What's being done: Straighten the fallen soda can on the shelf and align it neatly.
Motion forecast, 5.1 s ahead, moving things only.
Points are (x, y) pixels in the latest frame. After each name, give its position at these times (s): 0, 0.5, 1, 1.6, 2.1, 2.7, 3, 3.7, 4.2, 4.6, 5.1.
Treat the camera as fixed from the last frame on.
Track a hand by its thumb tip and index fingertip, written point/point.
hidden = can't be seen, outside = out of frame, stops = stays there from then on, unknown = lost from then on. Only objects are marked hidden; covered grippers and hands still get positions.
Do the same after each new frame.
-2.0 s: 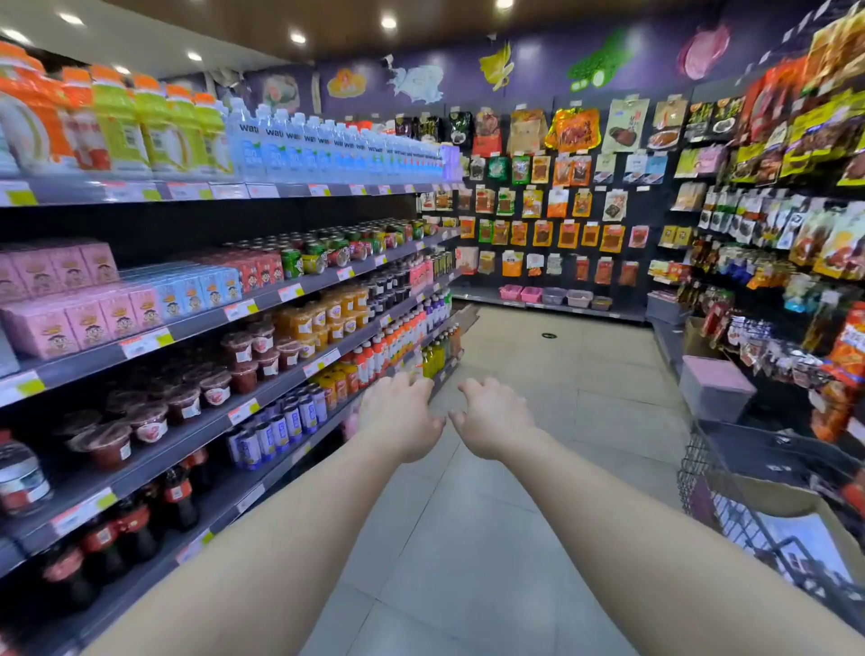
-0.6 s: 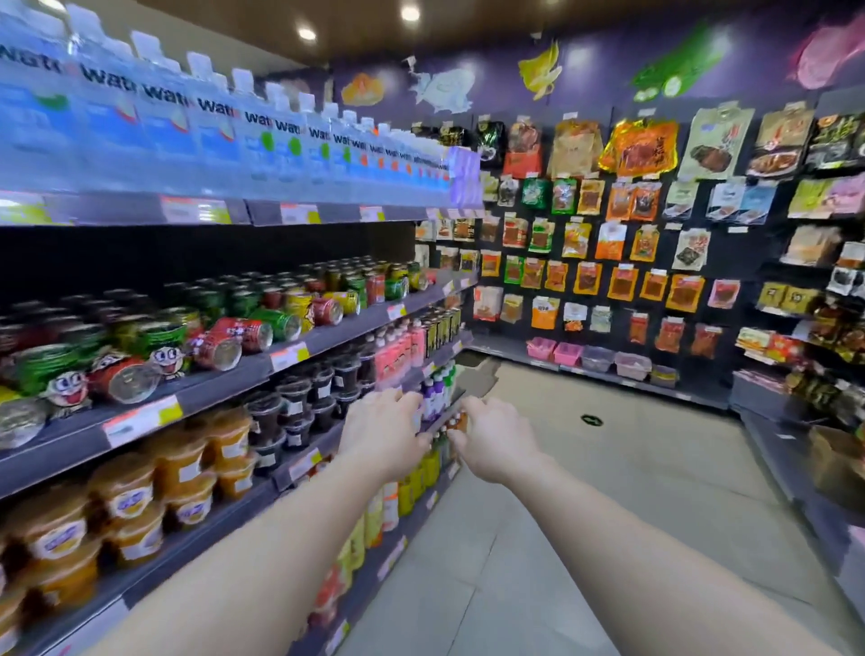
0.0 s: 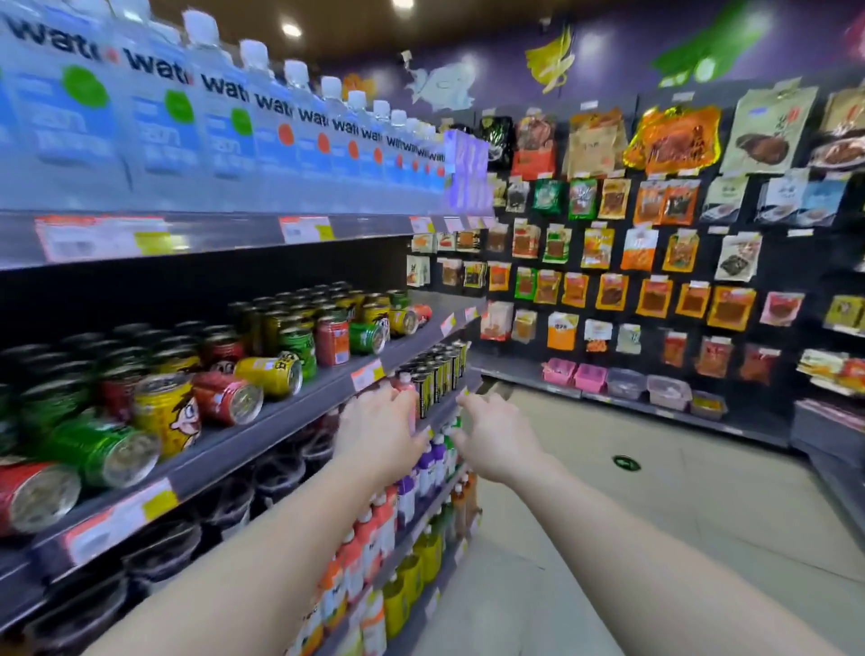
left hand: (428, 429)/(411, 410) (450, 355)/(434, 337) (430, 329)/(414, 310) (421, 322)/(400, 302) (420, 324)/(391, 309) (415, 303)/(396, 303) (395, 317)/(368, 314) (381, 342)/(363, 324) (331, 356)/(307, 350) (286, 382)/(267, 400) (282, 374)/(249, 356)
right hand: (449, 425)/(460, 405) (469, 353)/(467, 339) (439, 332)/(435, 317) (425, 323)/(417, 300) (423, 303)/(420, 294) (419, 310)/(423, 305) (406, 327)/(407, 327) (388, 329)/(374, 311) (369, 339)/(365, 331) (305, 374)/(296, 375) (297, 358)/(285, 339)

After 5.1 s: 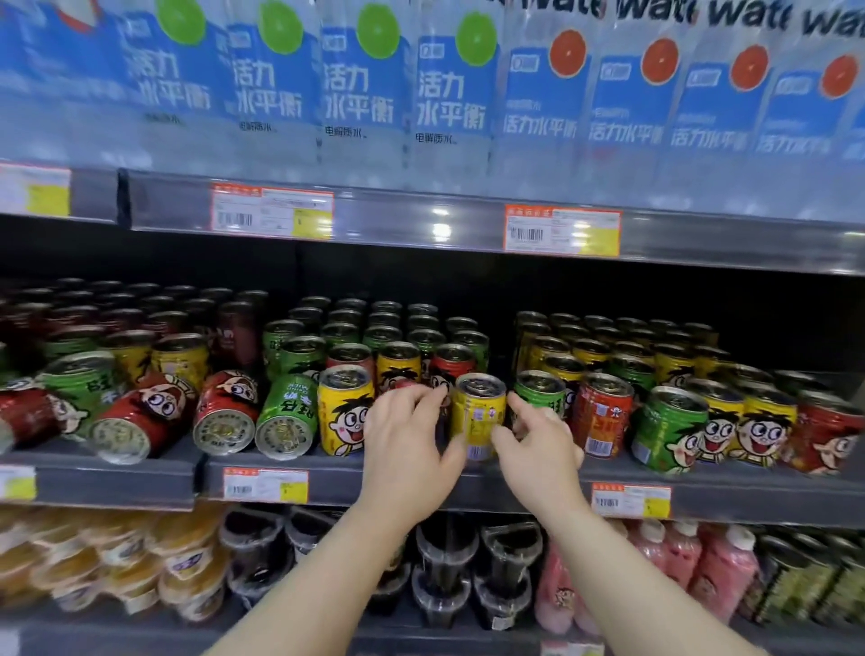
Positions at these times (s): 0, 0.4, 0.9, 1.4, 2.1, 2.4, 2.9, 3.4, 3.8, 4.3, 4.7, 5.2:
red cartoon-face can: (226, 411) (226, 411) (226, 411) (226, 411) (226, 411) (222, 412) (219, 399) (224, 388) stops
red cartoon-face can: (141, 418) (141, 418) (141, 418) (141, 418) (146, 403) (144, 417) (127, 407) (150, 398) stops
red cartoon-face can: (20, 417) (20, 417) (20, 417) (20, 417) (20, 417) (20, 417) (20, 417) (20, 417) (20, 411) (14, 393) stops
left hand: (461, 432)/(442, 387) (432, 459)/(381, 462) (372, 447)/(357, 415) (271, 462)/(260, 450) (181, 440)/(155, 386) (151, 441)/(105, 426) (128, 415)/(102, 402) (126, 411)/(102, 391) (13, 427)/outside outside outside outside
right hand: (498, 418)/(506, 384) (444, 457)/(436, 421) (414, 452)/(407, 404) (293, 447)/(316, 420) (171, 445)/(244, 442) (170, 433)/(247, 444) (176, 404)/(240, 401) (191, 409)/(222, 404) (44, 423)/(64, 421) outside/(36, 380) outside outside

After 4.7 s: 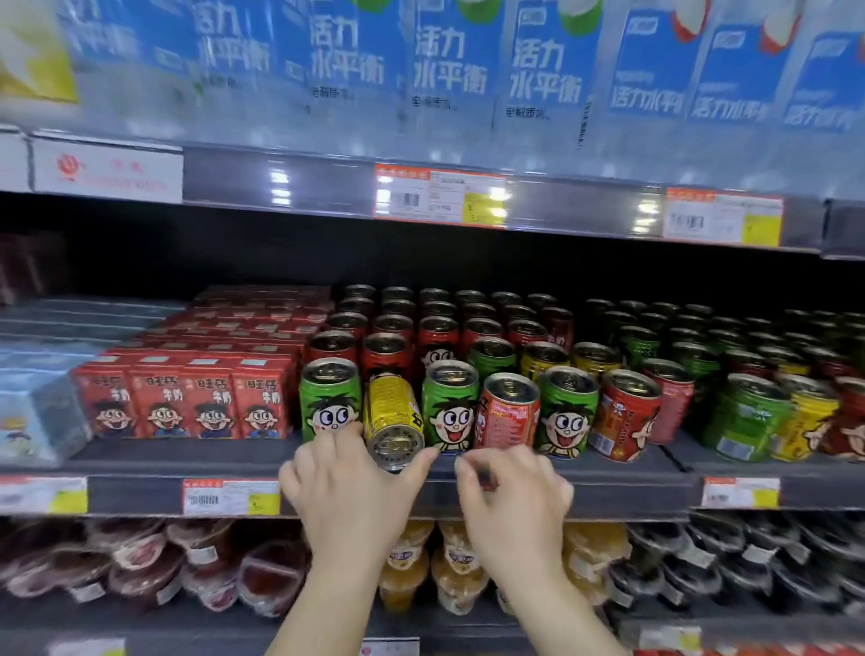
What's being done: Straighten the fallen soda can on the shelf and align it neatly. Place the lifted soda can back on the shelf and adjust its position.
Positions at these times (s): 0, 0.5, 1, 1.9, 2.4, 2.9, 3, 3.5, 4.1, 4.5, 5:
yellow cartoon-face can: (393, 422) (395, 412) (392, 420) (386, 410) (490, 406) outside outside outside outside outside outside
green cartoon-face can: (330, 398) (330, 398) (330, 398) (326, 402) (320, 398) (757, 484) outside outside outside outside outside
left hand: (434, 450)/(361, 440) (412, 430)/(383, 407) (353, 426)/(287, 394) (340, 425)/(315, 400) (304, 429)/(279, 416) (826, 517)/(730, 454) outside/(842, 486) outside outside outside outside
right hand: (462, 452)/(458, 455) (427, 438)/(421, 397) (397, 444)/(422, 426) (348, 433)/(404, 431) (451, 435)/(493, 407) outside outside outside outside outside outside

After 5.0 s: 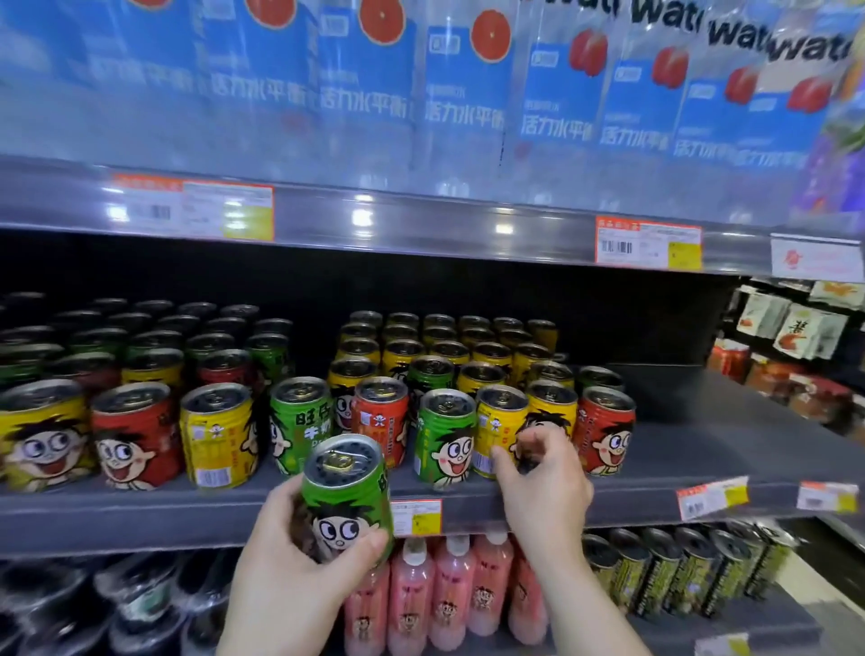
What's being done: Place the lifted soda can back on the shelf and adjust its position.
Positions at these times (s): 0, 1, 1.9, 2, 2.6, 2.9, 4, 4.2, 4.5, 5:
green cartoon-face can: (445, 437) (433, 430) (131, 465) (59, 467) outside outside outside outside (20, 430) (58, 429)
green cartoon-face can: (347, 498) (339, 479) outside outside outside outside outside stops
yellow cartoon-face can: (45, 434) (45, 434) (45, 434) (45, 434) (45, 434) (45, 434) (40, 426) (47, 427) (138, 444) (336, 446)
left hand: (390, 549)/(335, 477) (378, 511)/(330, 462) (27, 514)/outside outside outside outside outside outside (34, 439)/outside (90, 443)/(33, 414)
right hand: (493, 447)/(517, 442) (397, 445)/(454, 420) (39, 529)/(142, 439) outside/(80, 432) outside outside outside/(91, 406) outside/(80, 413) (52, 469)/(182, 417) (279, 466)/(366, 426)

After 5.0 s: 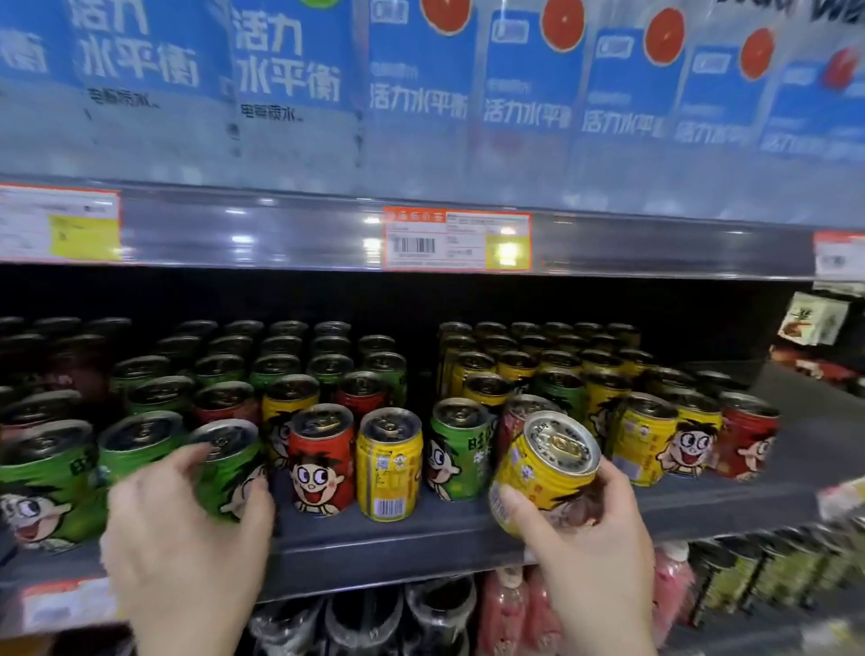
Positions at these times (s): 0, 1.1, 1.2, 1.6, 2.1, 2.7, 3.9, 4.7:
red cartoon-face can: (742, 436) (742, 436) (742, 436) (742, 436) (742, 436) (742, 436) (742, 436) outside
yellow cartoon-face can: (389, 464) (389, 464) (390, 463) (397, 455) (398, 453) (555, 477) (795, 423) (792, 432)
yellow cartoon-face can: (545, 473) (589, 441) stops
yellow cartoon-face can: (291, 413) (291, 413) (291, 413) (290, 404) (292, 404) (381, 421) (752, 466) (766, 423)
left hand: (265, 483)/(207, 456) (284, 408)/(265, 347) (283, 419)/(271, 353) (283, 426)/(292, 365) (295, 434)/(309, 375) (411, 449)/(399, 372) (803, 485)/(735, 407) (811, 431)/(759, 378)
right hand: (499, 499)/(566, 450) (364, 489)/(435, 414) (358, 485)/(430, 419) (346, 480)/(428, 432) (342, 466)/(419, 424) (511, 492)/(572, 442) (787, 429)/(810, 408) outside

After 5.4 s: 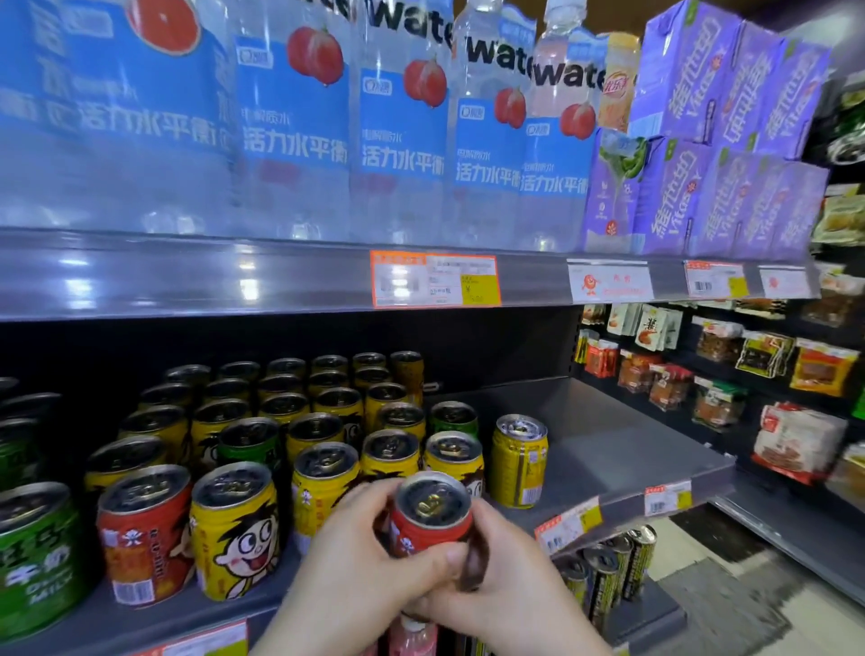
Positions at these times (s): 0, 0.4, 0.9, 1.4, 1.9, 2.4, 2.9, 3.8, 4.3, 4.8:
red cartoon-face can: (431, 527) (392, 549) (415, 565) (369, 569) outside hidden hidden hidden hidden hidden
green cartoon-face can: (453, 419) (453, 419) (454, 417) (481, 387) outside outside outside hidden hidden hidden
left hand: (468, 565)/(436, 485) (442, 576)/(397, 495) (458, 564)/(406, 508) (412, 577)/(351, 507) outside unknown
right hand: (405, 612)/(417, 498) (499, 464)/(496, 415) (462, 447)/(445, 409) (475, 437)/(472, 356) outside outside outside unknown

